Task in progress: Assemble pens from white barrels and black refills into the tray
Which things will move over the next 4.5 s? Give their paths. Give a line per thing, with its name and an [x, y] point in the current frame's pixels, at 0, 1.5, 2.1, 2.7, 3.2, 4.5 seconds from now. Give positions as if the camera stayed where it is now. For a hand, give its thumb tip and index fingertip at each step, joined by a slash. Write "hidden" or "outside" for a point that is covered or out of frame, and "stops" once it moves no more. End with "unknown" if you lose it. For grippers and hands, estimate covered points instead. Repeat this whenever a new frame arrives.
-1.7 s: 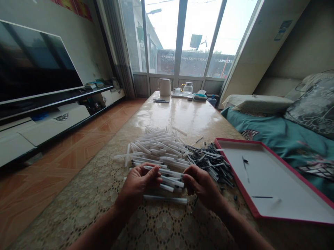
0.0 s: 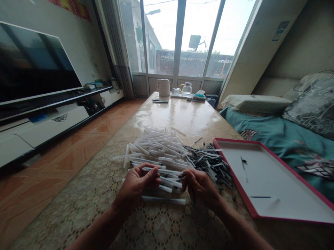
white pen barrel: [162, 172] [153, 154] hidden hidden hidden hidden
white pen barrel: hidden [154, 166] [155, 167] [170, 177] [158, 170] [170, 186]
black pen refill: [182, 176] [197, 164] hidden hidden hidden hidden
left hand: [161, 170]/[157, 169] [146, 159]/[145, 149] [147, 165]/[148, 166] [163, 179]/[166, 174] [160, 172]/[159, 169] [166, 185]/[158, 197]
right hand: [184, 173]/[181, 181] [194, 164]/[190, 161] [180, 180]/[177, 175] [181, 183]/[177, 179] [176, 185]/[171, 183] [176, 191]/[182, 197]

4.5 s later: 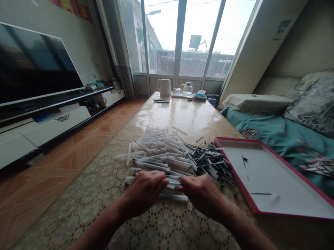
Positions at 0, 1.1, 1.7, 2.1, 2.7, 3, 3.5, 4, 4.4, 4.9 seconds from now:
white pen barrel: [172, 182] [171, 174] [166, 168] [165, 168] [165, 168] [165, 168] [166, 168] [166, 168] [165, 167] [146, 152]
black pen refill: hidden hidden hidden hidden hidden hidden hidden hidden [186, 171] [207, 152]
left hand: [169, 181]/[161, 192] [171, 174]/[170, 172] [161, 167]/[160, 166] [162, 166]/[159, 167] [162, 167]/[159, 167] [162, 167]/[159, 166] [163, 167]/[160, 166] [162, 167]/[159, 166] [161, 166]/[158, 165] [142, 154]/[142, 151]
right hand: [178, 188]/[185, 193] [182, 179]/[179, 182] [187, 172]/[189, 183] [187, 171]/[187, 180] [185, 174]/[185, 174] [185, 173]/[185, 177] [185, 172]/[184, 177] [187, 169]/[185, 179] [185, 172]/[186, 172] [213, 154]/[212, 153]

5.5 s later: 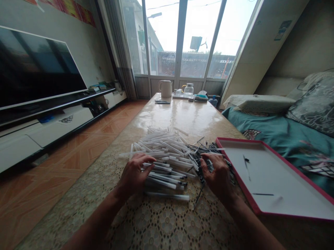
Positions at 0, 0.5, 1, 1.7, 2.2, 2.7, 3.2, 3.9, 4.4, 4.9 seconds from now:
white pen barrel: [158, 167] [160, 169] [156, 161] [173, 169] [173, 182] [152, 162] [173, 164] [167, 167] stops
left hand: [154, 164]/[156, 163] [156, 171]/[159, 169] [158, 164]/[159, 161] [166, 171]/[168, 169] [172, 183]/[168, 187] [151, 155]/[145, 169] [163, 165]/[161, 154] [164, 167]/[162, 166] stops
right hand: [202, 159]/[201, 156] [201, 160]/[199, 157] [194, 169]/[188, 162] [187, 171]/[183, 173] [181, 184]/[185, 190] [195, 168]/[200, 176] [188, 174]/[187, 179] [190, 170]/[190, 181] [187, 174]/[186, 173] [189, 172]/[188, 177]

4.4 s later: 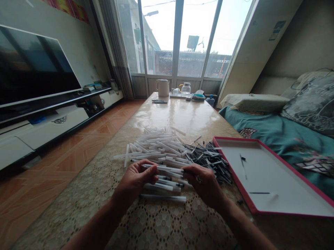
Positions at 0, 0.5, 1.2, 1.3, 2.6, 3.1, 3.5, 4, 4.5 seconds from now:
white pen barrel: [163, 168] [163, 168] [163, 168] [163, 168] [162, 168] [142, 153] hidden hidden hidden
black pen refill: hidden hidden hidden hidden [184, 170] [194, 153] hidden hidden hidden
left hand: [158, 168]/[155, 168] [159, 168]/[156, 169] [159, 168]/[156, 168] [159, 168]/[157, 168] [158, 166]/[155, 168] [140, 155]/[136, 154] [144, 157]/[142, 149] [143, 165]/[148, 161] [143, 160]/[147, 157]
right hand: [184, 175]/[182, 174] [185, 173]/[185, 177] [184, 174]/[183, 169] [185, 174]/[184, 177] [183, 174]/[185, 171] [201, 158]/[202, 158] [207, 156]/[209, 150] [203, 158]/[203, 154] [200, 160]/[199, 156]

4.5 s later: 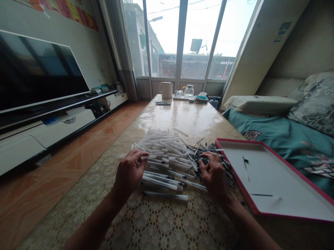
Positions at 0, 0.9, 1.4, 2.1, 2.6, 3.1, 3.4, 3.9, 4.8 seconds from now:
white pen barrel: hidden [155, 160] [154, 155] [146, 144] [122, 151] [121, 148] [127, 151] [124, 150] [174, 175]
left hand: [147, 159]/[150, 156] [150, 161]/[155, 163] [149, 158]/[152, 157] [142, 151]/[145, 147] [120, 155]/[120, 155] [123, 156]/[121, 156] [127, 158]/[127, 155] [127, 155]/[123, 151] [175, 180]/[172, 176]
right hand: [202, 160]/[201, 156] [196, 163]/[194, 164] [209, 200]/[209, 204] [214, 168]/[213, 171] [194, 159]/[194, 158] [195, 164]/[194, 165] [195, 165]/[193, 166] [195, 164]/[194, 166] [178, 178]/[179, 181]

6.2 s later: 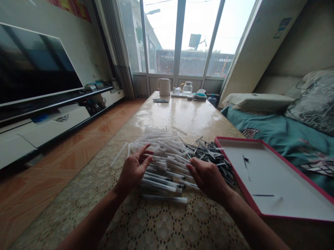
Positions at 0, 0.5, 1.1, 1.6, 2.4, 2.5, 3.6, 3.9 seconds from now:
white pen barrel: [170, 159] [168, 173] [165, 168] [165, 168] [164, 167] [164, 167] [163, 165] [159, 162]
left hand: [155, 156]/[152, 145] [166, 173]/[165, 172] [158, 167]/[156, 167] [157, 166]/[155, 168] [158, 166]/[155, 167] [158, 166]/[155, 167] [157, 164]/[153, 166] [153, 161]/[150, 161]
right hand: [188, 165]/[191, 173] [183, 173]/[182, 183] [185, 171]/[185, 180] [184, 172]/[185, 176] [183, 172]/[182, 172] [185, 169]/[184, 179] [184, 171]/[186, 169] [190, 163]/[191, 167]

